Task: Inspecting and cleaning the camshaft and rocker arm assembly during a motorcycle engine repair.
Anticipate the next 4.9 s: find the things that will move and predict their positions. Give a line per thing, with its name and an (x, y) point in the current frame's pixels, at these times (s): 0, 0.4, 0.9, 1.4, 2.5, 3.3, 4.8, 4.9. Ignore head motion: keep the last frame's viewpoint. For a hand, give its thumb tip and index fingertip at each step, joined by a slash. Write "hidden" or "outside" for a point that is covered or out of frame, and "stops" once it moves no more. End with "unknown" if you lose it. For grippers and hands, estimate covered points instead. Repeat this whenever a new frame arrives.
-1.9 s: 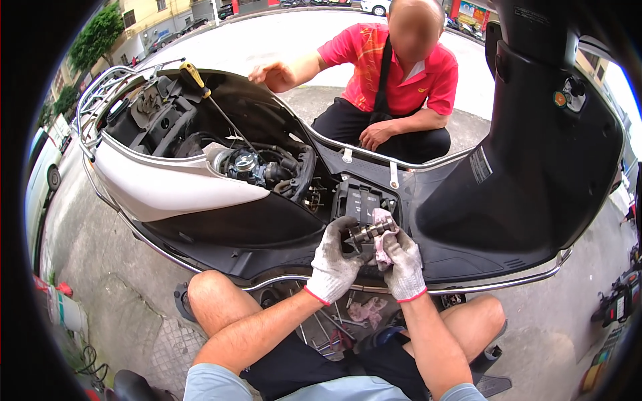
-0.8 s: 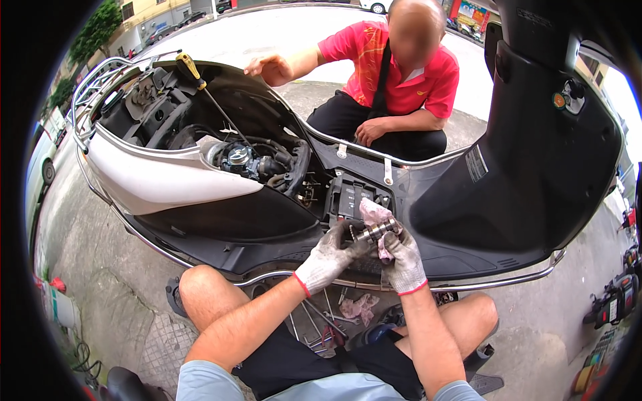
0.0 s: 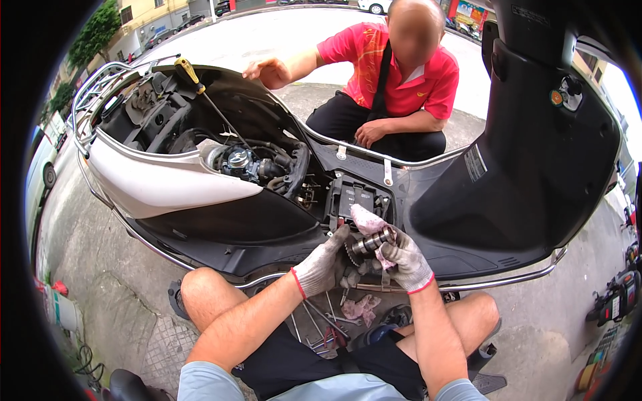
steel camshaft with sprocket: (369, 244) (367, 238) (367, 234) (357, 229) (364, 233) (366, 248) (373, 249) (373, 250)
pink cleaning rag: (373, 227) (370, 229) (378, 247) (380, 242) (373, 248) (386, 237) (384, 242) (384, 242)
left hand: (343, 220)/(373, 246) (349, 233)/(368, 241) (347, 232)/(365, 236) (338, 224)/(357, 229) (359, 248)/(352, 228) (363, 265)/(356, 234) (354, 247)/(350, 229) (354, 247)/(351, 229)
right hand: (384, 243)/(373, 227) (378, 235)/(373, 230) (371, 241)/(368, 236) (383, 246)/(378, 237) (371, 250)/(367, 241) (383, 241)/(385, 235) (386, 250)/(389, 233) (385, 250)/(388, 234)

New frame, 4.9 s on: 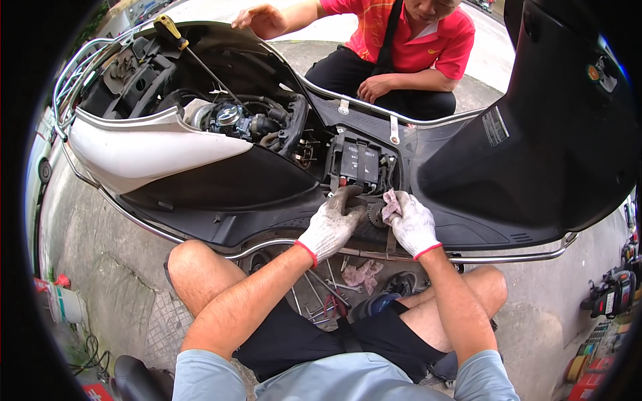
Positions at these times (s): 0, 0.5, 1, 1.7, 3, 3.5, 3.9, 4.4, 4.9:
pink cleaning rag: (390, 206) (394, 206) (432, 194) (500, 302) hidden hidden (531, 281) (369, 229) (349, 257)
rocker arm assembly: hidden hidden hidden hidden hidden (479, 290) (548, 295) (398, 230) (369, 240)
left hand: (358, 211)/(354, 190) (362, 214)/(358, 195) (354, 211)/(354, 194) (342, 221)/(343, 213) (336, 249)/(341, 240) (341, 240)/(347, 230) (344, 226)/(356, 213) (357, 203)/(364, 185) (362, 216)/(364, 215)
right hand: (391, 214)/(395, 196) (394, 215)/(399, 199) (436, 197)/(434, 187) (506, 301)/(504, 296) (447, 260)/(447, 259) (484, 289)/(477, 288) (550, 283)/(540, 274) (406, 214)/(378, 212) (365, 232)/(348, 232)

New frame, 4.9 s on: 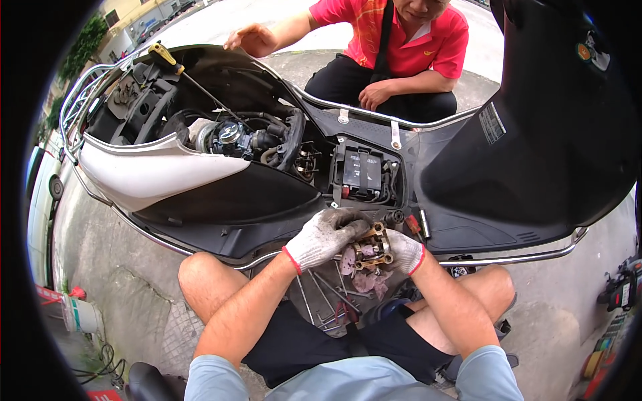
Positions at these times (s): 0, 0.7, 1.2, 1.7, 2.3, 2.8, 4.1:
pink cleaning rag: (353, 265) (384, 248) (385, 218) (363, 246) (389, 213) (391, 214) (402, 209)
rocker arm assembly: (371, 248) (362, 232) (358, 230) (355, 245) (362, 244) (358, 238) (358, 230)
left hand: (362, 224)/(365, 223) (343, 212)/(341, 212) (338, 217)/(341, 214) (344, 230)/(345, 226) (350, 220)/(354, 232) (345, 219)/(353, 230) (340, 210)/(351, 219)
right hand: (368, 239)/(352, 240) (375, 236)/(363, 228) (393, 224)/(393, 212) (374, 246)/(369, 232) (393, 214)/(387, 210) (398, 213)/(392, 206) (403, 203)/(399, 201)

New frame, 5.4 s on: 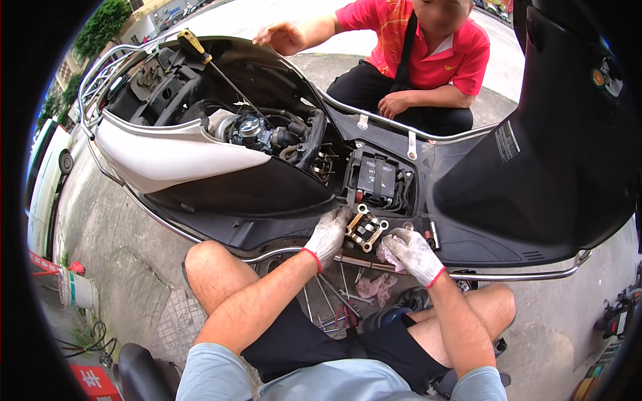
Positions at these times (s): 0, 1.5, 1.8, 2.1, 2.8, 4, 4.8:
pink cleaning rag: (390, 253) (386, 253) (388, 251) (395, 239) (388, 250) (389, 248) (389, 245)
right hand: (386, 240)/(386, 249) (384, 239)/(380, 242) (386, 235)/(382, 237) (398, 230)/(392, 226) (384, 242)/(382, 240) (385, 240)/(381, 235) (390, 232)/(385, 233)

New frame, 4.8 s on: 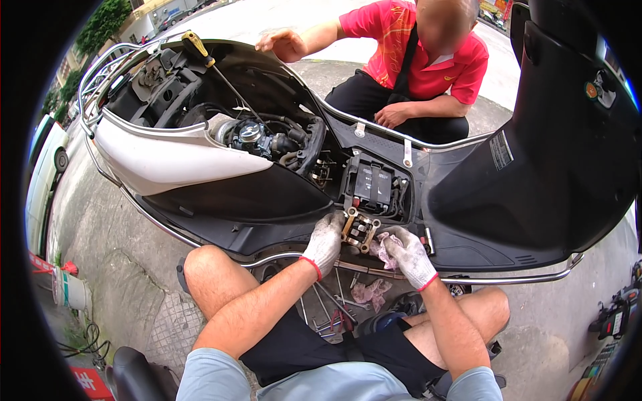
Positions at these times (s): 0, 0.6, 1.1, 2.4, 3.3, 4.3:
pink cleaning rag: (385, 251) (366, 232) (374, 226) (412, 233) (385, 259) (381, 235)
rocker arm assembly: (360, 231) (360, 236) (364, 234) (362, 231) (360, 231) (352, 220)
right hand: (387, 238)/(381, 239) (369, 232)/(369, 221) (376, 224)/(380, 217) (411, 220)/(408, 215) (379, 242)/(375, 247) (384, 229)/(381, 214)

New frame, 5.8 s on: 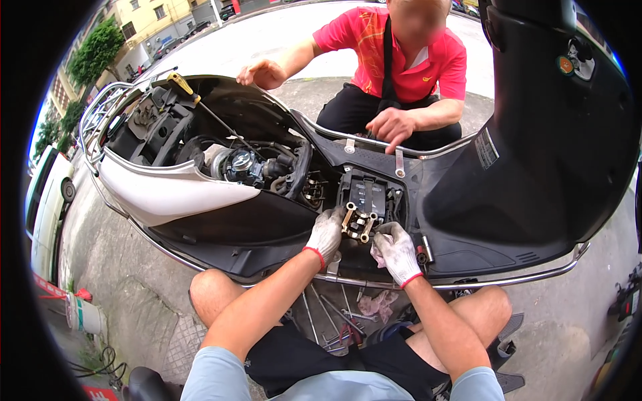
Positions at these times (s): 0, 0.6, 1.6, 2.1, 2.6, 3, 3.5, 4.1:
pink cleaning rag: (378, 252) (380, 261) (381, 261) (381, 261) (381, 261) (371, 270) (374, 299) (368, 308)
rocker arm assembly: (358, 223) (357, 232) (357, 234) (357, 234) (356, 233) (349, 231) (358, 249) (370, 256)
left hand: (341, 210)/(349, 215) (336, 217)/(342, 221) (334, 217)/(339, 219) (333, 216)/(342, 220) (335, 214)/(341, 218) (330, 212)/(339, 216) (344, 227)/(350, 233) (360, 238)/(359, 238)
right hand: (377, 236)/(377, 236) (376, 248)/(378, 243) (375, 250)/(376, 242) (376, 250)/(376, 242) (376, 250)/(377, 242) (368, 259)/(371, 243) (375, 280)/(383, 273) (369, 307)/(374, 302)

